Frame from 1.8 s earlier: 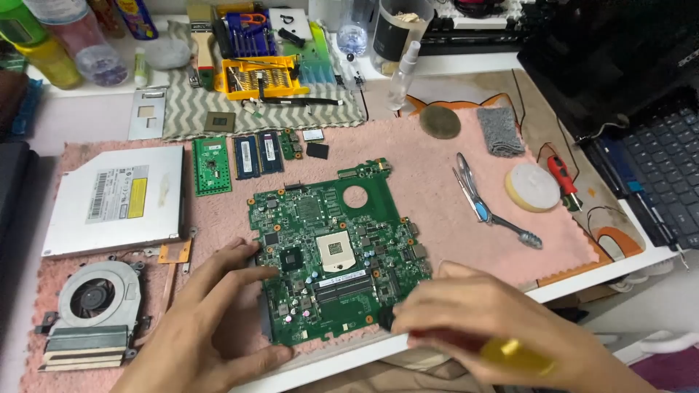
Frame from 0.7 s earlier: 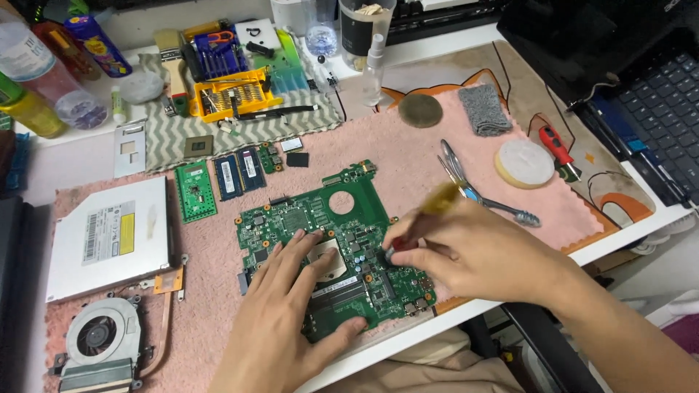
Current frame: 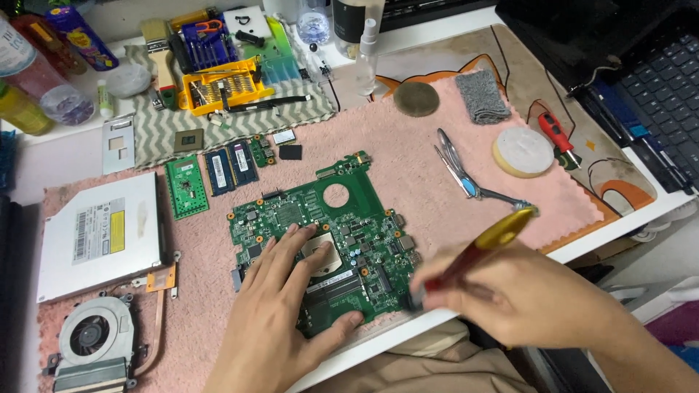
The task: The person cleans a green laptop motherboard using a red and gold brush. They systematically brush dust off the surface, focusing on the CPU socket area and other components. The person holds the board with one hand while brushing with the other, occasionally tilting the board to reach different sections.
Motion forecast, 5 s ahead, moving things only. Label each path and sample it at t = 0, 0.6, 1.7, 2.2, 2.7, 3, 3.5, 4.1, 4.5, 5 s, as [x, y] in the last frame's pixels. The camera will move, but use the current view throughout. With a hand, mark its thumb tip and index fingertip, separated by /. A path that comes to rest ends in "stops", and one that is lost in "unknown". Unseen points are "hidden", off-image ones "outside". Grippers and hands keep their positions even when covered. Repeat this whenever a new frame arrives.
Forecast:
red and gold brush: [467, 259] [418, 245] [463, 243] [471, 230] [488, 267] [493, 282] [503, 243] [456, 233] [487, 192] [454, 198]
left hand: [358, 316]/[329, 246] [359, 316]/[328, 248] [358, 319]/[326, 249] [359, 316]/[328, 249] [360, 319]/[331, 245] [370, 335]/[331, 246] stops
right hand: [430, 303]/[418, 301] [403, 258]/[397, 261] [433, 273]/[417, 265] [437, 270]/[424, 261] [440, 286]/[423, 279] [435, 297]/[417, 290] [452, 268]/[424, 260] [436, 252]/[421, 251] [437, 222]/[423, 209] [412, 223]/[399, 210]

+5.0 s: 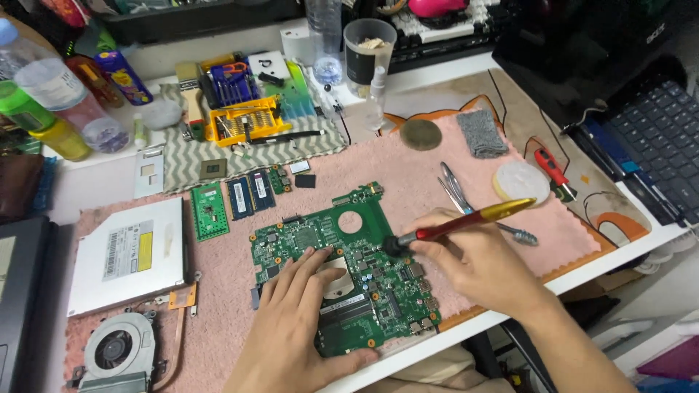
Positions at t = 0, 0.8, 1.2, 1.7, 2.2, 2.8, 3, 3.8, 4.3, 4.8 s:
green laptop motherboard: [341, 277] [334, 278] [332, 285] [149, 208] [346, 279] [328, 265] [327, 267] [328, 267] [321, 268] [315, 270]
red and gold brush: [457, 225] [452, 221] [477, 226] [520, 197] [444, 221] [458, 217] [467, 213] [299, 243] [300, 239] [303, 231]
left hand: [379, 355]/[345, 277] [377, 357]/[341, 290] [388, 361]/[370, 286] [87, 228]/[127, 276] [262, 252]/[298, 268] [263, 280]/[235, 228] [295, 363]/[244, 261] [317, 371]/[236, 262] [314, 368]/[231, 261] [303, 362]/[236, 260]
right hand: [419, 248]/[407, 236] [443, 235]/[413, 242] [477, 223]/[494, 252] [514, 195]/[519, 240] [436, 221]/[435, 256] [439, 228]/[435, 258] [448, 212]/[439, 244] [264, 287]/[266, 278] [266, 280]/[264, 269] [269, 270]/[270, 262]

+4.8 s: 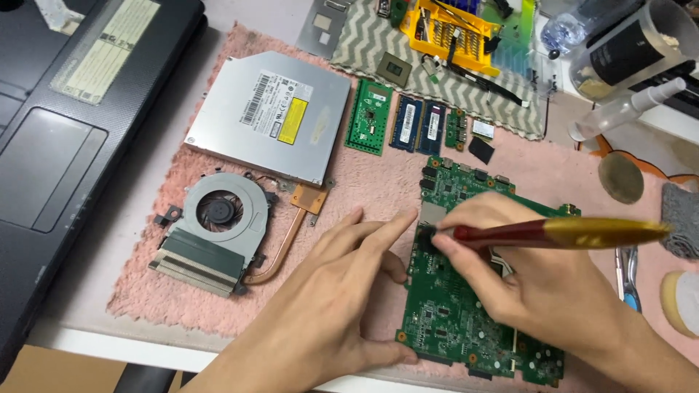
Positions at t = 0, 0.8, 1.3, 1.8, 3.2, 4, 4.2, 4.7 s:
green laptop motherboard: [483, 275] [500, 273] [503, 277] [502, 278] [498, 279] stops
red and gold brush: [524, 234] [496, 243] [473, 235] [500, 248] [613, 250] [634, 243] [608, 268] [530, 382]
left hand: [417, 364]/[415, 211] [429, 358]/[405, 275] [424, 360]/[406, 280] [425, 362]/[407, 281] [425, 363]/[400, 276] [422, 360]/[405, 281] [420, 366]/[401, 281] [407, 365]/[414, 261]
right hand: [441, 245]/[440, 233] [437, 270]/[431, 276] [435, 249]/[441, 248] [452, 256]/[455, 252] [514, 261]/[488, 240] [519, 236]/[507, 225] [491, 265]/[471, 240] [427, 370]/[418, 348]

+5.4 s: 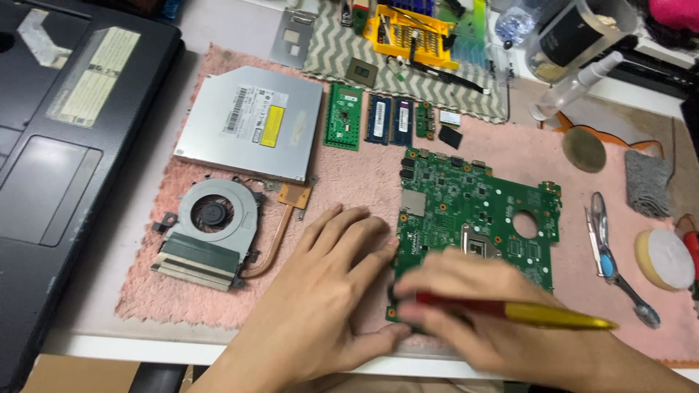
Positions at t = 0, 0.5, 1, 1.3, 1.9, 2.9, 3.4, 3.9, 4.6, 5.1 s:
green laptop motherboard: [474, 247] [471, 242] [469, 244] [471, 243] [471, 244] [475, 245] [486, 256] [497, 262] stops
red and gold brush: [486, 308] [487, 286] [513, 303] [526, 315] [521, 319] [511, 317] [520, 306] [529, 300] [559, 302] [593, 303]
left hand: [409, 332]/[398, 250] [405, 327]/[397, 246] [407, 333]/[397, 247] [411, 332]/[398, 248] [400, 332]/[395, 252] [402, 332]/[399, 249] [404, 335]/[401, 255] [411, 338]/[405, 259] [410, 340]/[400, 263] [417, 339]/[401, 266]
right hand: [409, 313]/[395, 298] [413, 319]/[402, 307] [424, 332]/[410, 324] [430, 318]/[416, 303] [430, 321]/[418, 310] [424, 328]/[414, 308] [450, 339]/[438, 329] [469, 336]/[455, 331] [489, 342]/[467, 329] [505, 338]/[486, 323]

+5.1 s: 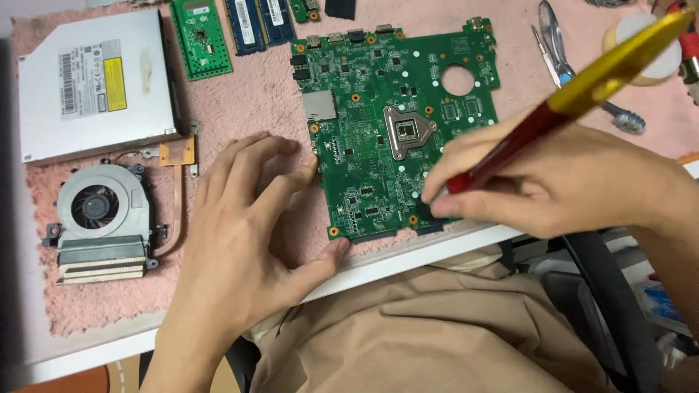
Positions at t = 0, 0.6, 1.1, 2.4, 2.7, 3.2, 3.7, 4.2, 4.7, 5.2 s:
green laptop motherboard: [404, 131] [405, 130] [409, 128] [406, 124] [403, 123] [408, 122] [412, 124] [422, 123] stops
red and gold brush: [530, 131] [571, 177] [644, 62] [600, 113] [608, 159] [620, 218] [683, 176] [657, 168] [645, 125] outside
left hand: [350, 246]/[311, 179] [353, 244]/[313, 183] [375, 260]/[317, 150] [452, 225]/[425, 125] [452, 222]/[425, 124] [450, 219]/[425, 129] [452, 221]/[426, 133] [454, 228]/[431, 133] [455, 229]/[428, 136] [427, 209]/[419, 131]
right hand: [443, 209]/[431, 202] [446, 195]/[434, 172] [507, 111]/[493, 103] [488, 146]/[491, 162] [488, 167]/[488, 162] [489, 192]/[490, 200] [568, 159]/[561, 175] [519, 166]/[499, 169] [533, 139]/[518, 146] [662, 203]/[662, 218]

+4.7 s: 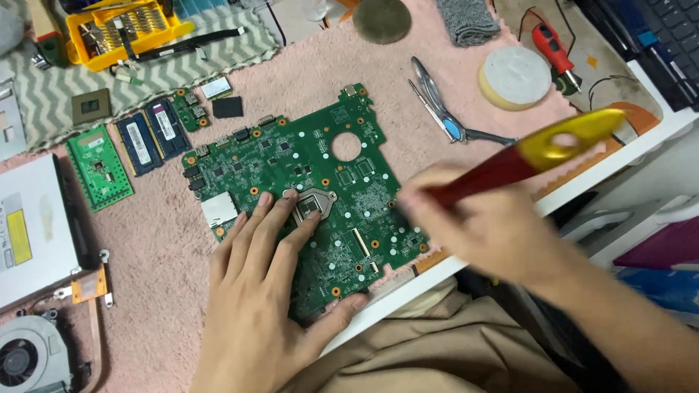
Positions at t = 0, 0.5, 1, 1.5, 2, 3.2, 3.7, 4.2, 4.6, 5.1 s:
green laptop motherboard: [306, 207] [302, 213] [300, 225] [293, 216] [293, 211] stops
red and gold brush: [497, 172] [647, 219] [522, 261] [527, 192] [502, 214] [487, 163] [469, 147] [457, 148] [451, 144] [423, 130]
left hand: [363, 299]/[317, 217] [322, 294]/[300, 220] [214, 273]/[214, 248] [345, 310]/[285, 220] [341, 305]/[292, 221] stops
right hand: [410, 201]/[401, 208] [552, 225]/[560, 237] [430, 277]/[421, 277] [420, 220]/[410, 213] [405, 234]/[402, 242] [377, 199]/[381, 218] [385, 185]/[380, 196] [390, 177]/[400, 188] [350, 199]/[345, 211] [362, 162]/[396, 196]

